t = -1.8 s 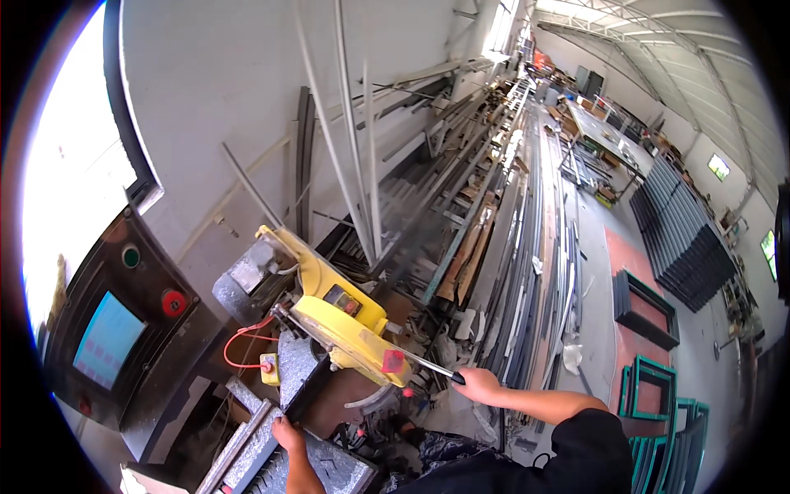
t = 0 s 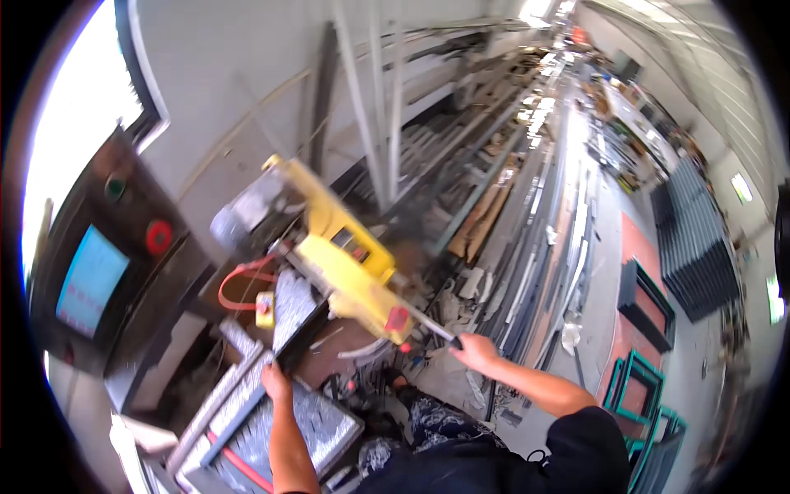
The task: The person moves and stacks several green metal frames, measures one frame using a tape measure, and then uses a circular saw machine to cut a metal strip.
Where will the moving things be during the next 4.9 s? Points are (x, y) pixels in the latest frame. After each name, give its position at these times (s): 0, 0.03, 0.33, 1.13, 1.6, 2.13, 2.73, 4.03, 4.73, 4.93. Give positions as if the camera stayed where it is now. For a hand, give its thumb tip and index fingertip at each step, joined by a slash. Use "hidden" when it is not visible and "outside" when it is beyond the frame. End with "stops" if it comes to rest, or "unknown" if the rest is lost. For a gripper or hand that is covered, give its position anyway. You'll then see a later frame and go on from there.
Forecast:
yellow circular saw head with lever handle: (346, 272) (343, 267) (326, 253) (321, 232) (321, 232) (321, 232) (321, 232) (321, 232) (317, 237) (319, 244)
dark gray metal strip: (268, 380) (268, 385) (307, 406) (335, 445) stops
dark gray metal strip: hidden hidden hidden hidden (457, 223) (306, 365) (278, 384) (282, 376) (276, 379) (278, 381)
left hand: (287, 374)/(279, 369) (286, 374)/(277, 369) (326, 401)/(318, 395) (361, 431)/(347, 423) (347, 427)/(335, 422) (305, 379)/(295, 368) (254, 418)/(252, 417) (300, 367)/(290, 365) stops
right hand: (450, 350)/(461, 346) (451, 349)/(464, 345) (450, 307)/(476, 286) (405, 249)/(405, 241) (414, 269)/(410, 264) (313, 369)/(306, 361) (343, 309)/(345, 317) (325, 328)/(327, 336) (411, 253)/(430, 217) (426, 272)/(453, 246)

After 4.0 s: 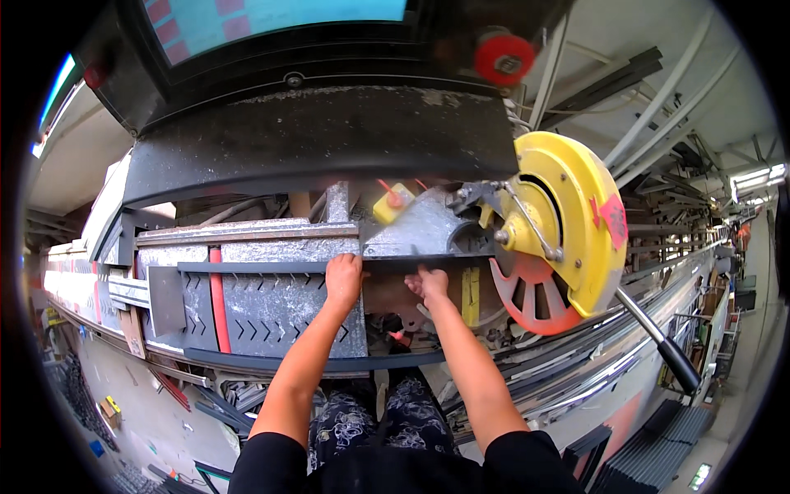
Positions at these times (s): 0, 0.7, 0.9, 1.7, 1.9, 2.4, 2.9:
yellow circular saw head with lever handle: (562, 222) (553, 224) (546, 231) (505, 252) (502, 252) (500, 253) (497, 244)
dark gray metal strip: (339, 266) (331, 262) (330, 264) (317, 261) (316, 261) (313, 260) (318, 254)
left hand: (366, 275)/(359, 266) (362, 270)/(355, 260) (359, 270)/(352, 260) (349, 266)/(338, 258) (347, 266)/(338, 257) (346, 264)/(336, 256) (344, 260)/(335, 249)
right hand: (419, 263)/(413, 271) (636, 353)/(661, 337) (614, 364)/(640, 363) (514, 395)/(524, 396) (511, 393)/(521, 395) (505, 389)/(515, 391) (497, 383)/(505, 385)

